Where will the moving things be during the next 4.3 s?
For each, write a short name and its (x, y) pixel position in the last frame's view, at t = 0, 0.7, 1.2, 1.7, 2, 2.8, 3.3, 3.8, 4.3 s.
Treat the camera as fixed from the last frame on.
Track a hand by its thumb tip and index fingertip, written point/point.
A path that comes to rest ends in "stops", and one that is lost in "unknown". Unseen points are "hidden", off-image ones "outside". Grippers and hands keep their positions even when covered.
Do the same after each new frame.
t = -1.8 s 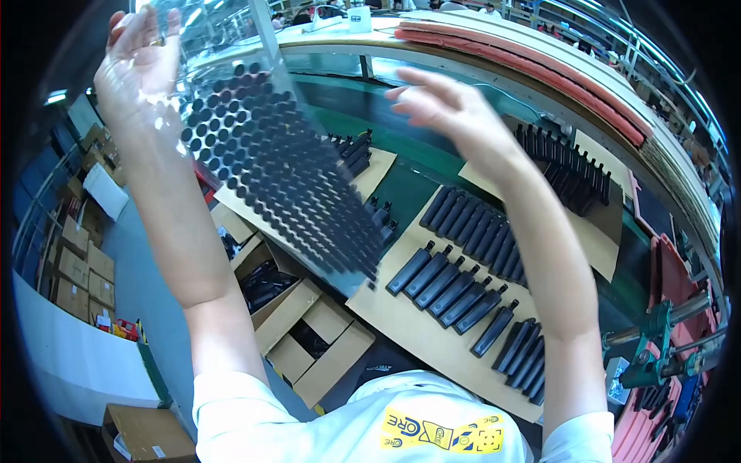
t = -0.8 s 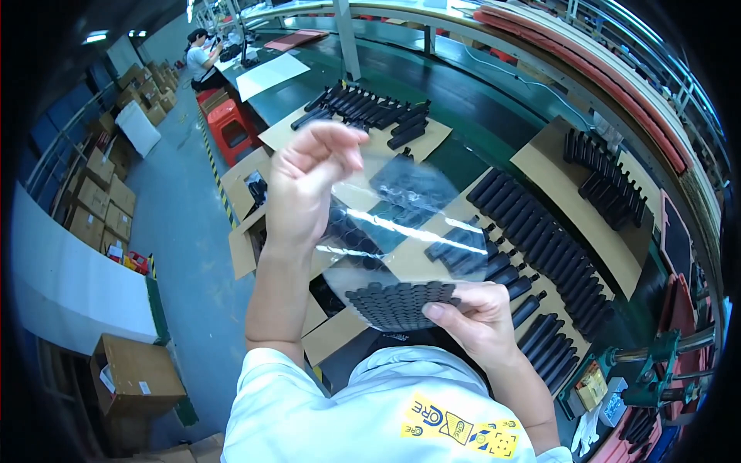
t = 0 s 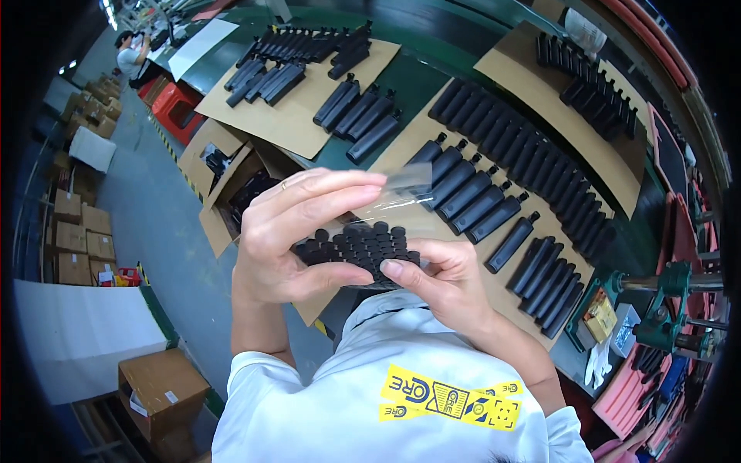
clear sheet of black round pads: (361, 237) (371, 246) (401, 256) (427, 291) (445, 286) (368, 228) (372, 215) (345, 204) (385, 263)
black plastic handle: (423, 157) (423, 157) (423, 157) (423, 157) (423, 157) (423, 157) (414, 162) (388, 149) (390, 148)
black plastic handle: (440, 168) (440, 168) (440, 168) (440, 168) (440, 168) (440, 168) (432, 168) (406, 153) (409, 149)
black plastic handle: (449, 184) (449, 184) (449, 184) (449, 184) (449, 184) (449, 184) (446, 183) (419, 166) (422, 162)
black plastic handle: (465, 196) (465, 196) (465, 196) (465, 196) (465, 196) (465, 196) (463, 195) (435, 177) (436, 174)
black plastic handle: (478, 208) (478, 208) (478, 208) (478, 208) (478, 208) (478, 208) (480, 204) (451, 188) (451, 186)
black plastic handle: (494, 220) (494, 220) (494, 220) (494, 220) (494, 220) (494, 220) (494, 214) (466, 198) (464, 196)
black plastic handle: (511, 244) (511, 244) (511, 244) (511, 244) (511, 244) (510, 244) (503, 230) (473, 215) (474, 214)
left hand: (383, 271)/(383, 198) (362, 254)/(370, 223) (398, 266)/(404, 249) (426, 300)/(422, 294) (452, 283)/(457, 256) (363, 206)/(364, 195) (368, 195)/(370, 186) (337, 185)/(339, 176) (381, 247)/(386, 238)
right hand: (387, 272)/(374, 259) (379, 282)/(373, 278) (433, 268)/(444, 242) (445, 304)/(453, 278) (465, 300)/(474, 276) (516, 243)/(523, 225) (508, 226)/(516, 210) (476, 208)/(487, 192) (486, 235)/(509, 206)

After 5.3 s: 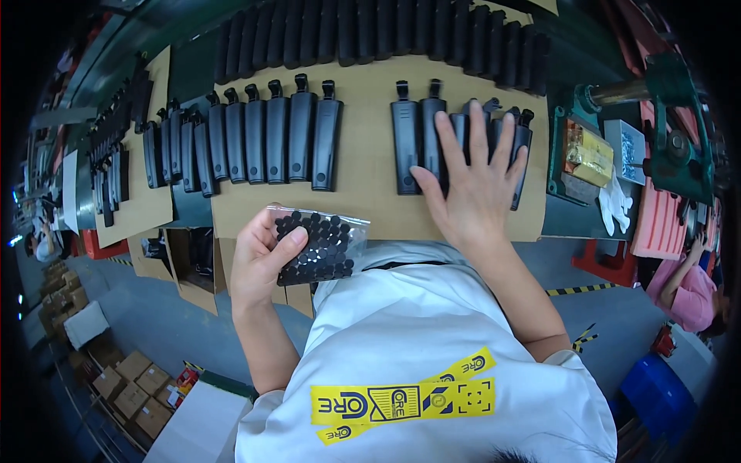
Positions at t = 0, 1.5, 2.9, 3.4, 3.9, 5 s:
clear sheet of black round pads: (318, 245) (397, 247) (405, 259) (406, 259) (407, 256) (409, 243)
black plastic handle: (406, 146) (371, 145) stops
black plastic handle: (434, 137) (386, 137) stops
black plastic handle: (456, 139) (425, 153) stops
black plastic handle: (478, 130) (452, 145) stops
black plastic handle: (500, 139) (492, 156) (469, 141) stops
black plastic handle: (520, 156) (519, 145) (488, 146) stops
small black round pad: hidden hidden hidden hidden (400, 224) (382, 176)
left hand: (302, 235)/(297, 214) (387, 239)/(381, 224) (400, 245)/(388, 249) (401, 245)/(390, 253) (399, 239)/(390, 247) (402, 229)/(395, 225)
right hand: (420, 167)/(442, 115) (474, 201)/(489, 155) (423, 234)/(413, 223) (418, 231)/(406, 226) (421, 229)/(419, 224) (399, 169)/(402, 171)

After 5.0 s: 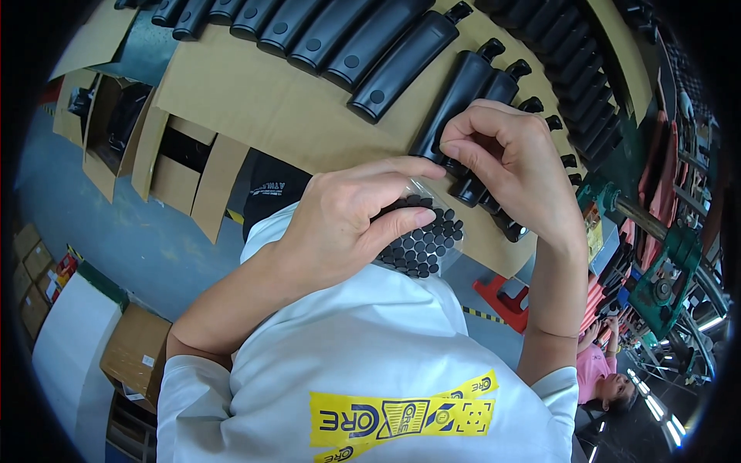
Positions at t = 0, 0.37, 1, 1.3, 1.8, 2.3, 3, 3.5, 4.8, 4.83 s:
small black round pad: hidden hidden hidden hidden hidden (448, 212) (461, 226) (466, 156) stops
right hand: (453, 147)/(456, 152) (455, 148)/(456, 152) (455, 154)/(450, 149) (466, 167)/(453, 153) (461, 178)/(445, 149) (457, 218)/(452, 205) (463, 225)/(469, 221) (476, 159)/(476, 160) (482, 188)/(469, 160) (482, 189)/(471, 159)

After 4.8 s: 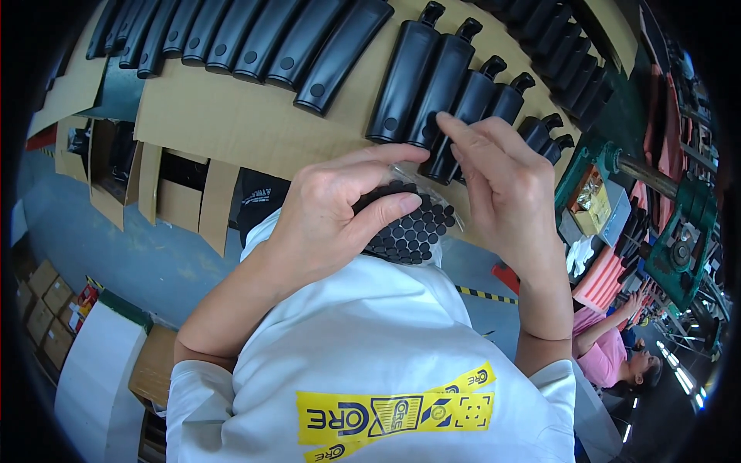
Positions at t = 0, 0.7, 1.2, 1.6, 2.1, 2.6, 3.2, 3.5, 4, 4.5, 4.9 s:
clear sheet of black round pads: (408, 223) (405, 225) (403, 236) (417, 240) (418, 239) (418, 239) (417, 239) (415, 239) stops
small black round pad: hidden (449, 211) (447, 230) (458, 174) (449, 167) stops
left hand: (403, 205)/(393, 198) (401, 204)/(401, 196) (401, 216)/(401, 212) (420, 216)/(406, 220) (420, 218)/(392, 224) (420, 216)/(389, 225) (413, 216)/(415, 208) (411, 217)/(420, 206) (416, 217)/(398, 221) (413, 219)/(408, 215) (413, 222)/(402, 221)
right hand: (459, 164)/(439, 135) (455, 222)/(451, 206) (450, 231)/(457, 229) (471, 178)/(471, 179) (461, 166)/(461, 169) (460, 168)/(458, 169) (461, 186)/(457, 180) (469, 200)/(462, 174) (466, 205)/(446, 171) (469, 194)/(458, 169) (460, 212)/(450, 190)

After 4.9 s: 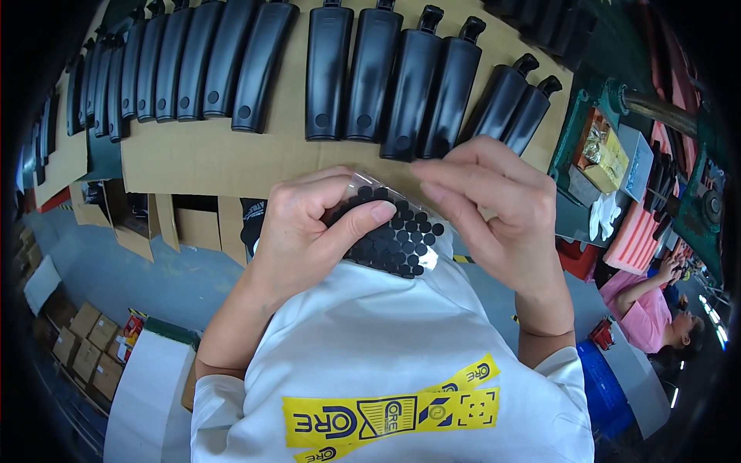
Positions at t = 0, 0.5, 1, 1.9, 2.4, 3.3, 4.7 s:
clear sheet of black round pads: (388, 230) (393, 238) (395, 243) (379, 235) (383, 236) (417, 234) hidden
small black round pad: hidden hidden hidden hidden (415, 212) (448, 148) (442, 141)
left hand: (386, 213)/(377, 213) (400, 227)/(372, 227) (400, 232)/(370, 234) (401, 233)/(389, 221) (391, 222)/(378, 223) (423, 228)/(420, 217) unknown
right hand: (435, 193)/(414, 172) (417, 212)/(403, 199) (416, 221)/(411, 207) (410, 249)/(409, 213) (424, 216)/(424, 209) (466, 150)/(468, 153) (461, 144)/(457, 143)

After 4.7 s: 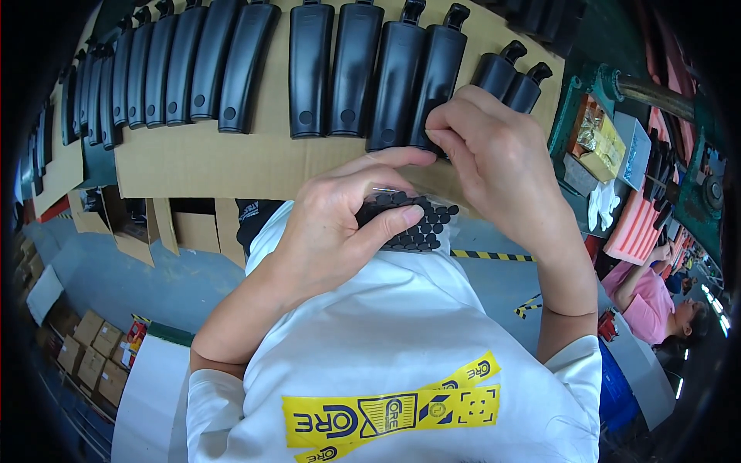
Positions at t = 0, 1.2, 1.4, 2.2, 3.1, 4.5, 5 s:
clear sheet of black round pads: hidden (396, 227) (395, 227) (407, 231) (433, 229) (432, 227) (413, 224)
small black round pad: hidden hidden (413, 204) (466, 191) (464, 149) hidden hidden
right hand: (449, 136)/(446, 135) (450, 188)/(430, 168) (434, 211)/(423, 197) (474, 196)/(475, 194) (480, 152)/(476, 154) (481, 179)/(466, 149) (457, 179)/(450, 153)

